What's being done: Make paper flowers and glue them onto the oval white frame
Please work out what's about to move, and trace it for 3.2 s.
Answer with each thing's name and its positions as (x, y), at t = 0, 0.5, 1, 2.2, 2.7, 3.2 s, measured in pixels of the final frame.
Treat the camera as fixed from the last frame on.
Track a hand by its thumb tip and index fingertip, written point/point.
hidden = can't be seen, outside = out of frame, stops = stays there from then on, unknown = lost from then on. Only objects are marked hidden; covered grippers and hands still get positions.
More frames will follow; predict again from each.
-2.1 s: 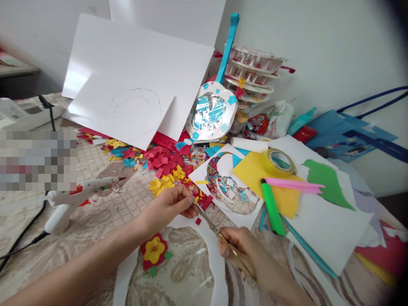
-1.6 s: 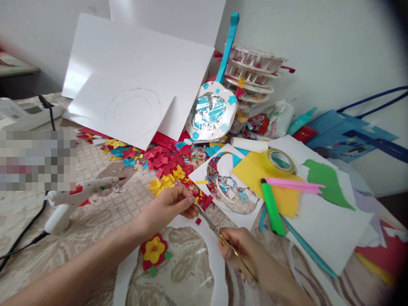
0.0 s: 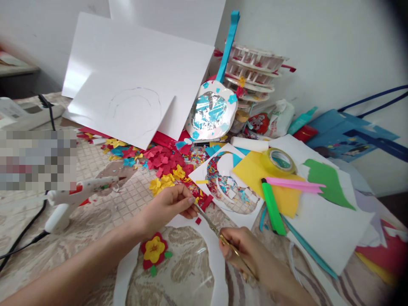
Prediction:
gold-handled scissors: (220, 235) (220, 235) (220, 236) (219, 236) (232, 214) (237, 213)
right hand: (217, 248)/(229, 260) (216, 255)/(229, 262) (214, 248)/(230, 260) (217, 259)/(230, 263) (236, 220)/(243, 224) (242, 215)/(245, 218)

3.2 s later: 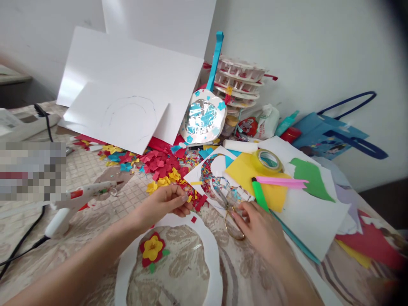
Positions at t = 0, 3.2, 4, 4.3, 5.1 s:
small yellow paper strip: (189, 199) (200, 210) (202, 218) (201, 220) (198, 218)
right hand: (234, 212)/(237, 214) (201, 209)/(204, 211) (203, 216)/(204, 218) stops

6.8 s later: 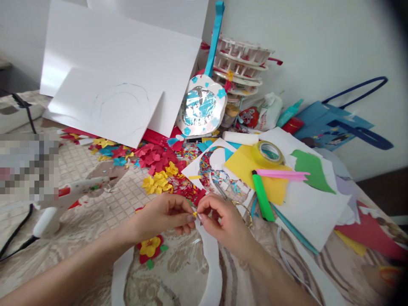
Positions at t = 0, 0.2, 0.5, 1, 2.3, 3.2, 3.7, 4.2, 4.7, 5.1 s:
left hand: (199, 219)/(194, 222) (198, 219)/(193, 222) (197, 216)/(193, 220) (199, 216)/(195, 220) (198, 216)/(194, 219) (199, 215)/(195, 222) (199, 219)/(195, 222) (199, 215)/(195, 220) (194, 218)/(193, 217) (186, 210)/(189, 214)

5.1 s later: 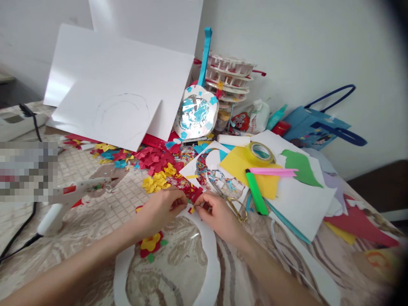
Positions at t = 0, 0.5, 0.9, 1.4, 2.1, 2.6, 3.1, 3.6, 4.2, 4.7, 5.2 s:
left hand: (184, 205)/(187, 209) (183, 207)/(188, 211) (184, 207)/(189, 210) (185, 209)/(191, 211) (186, 203)/(189, 206) (193, 206)/(191, 213) (197, 206)/(193, 214) stops

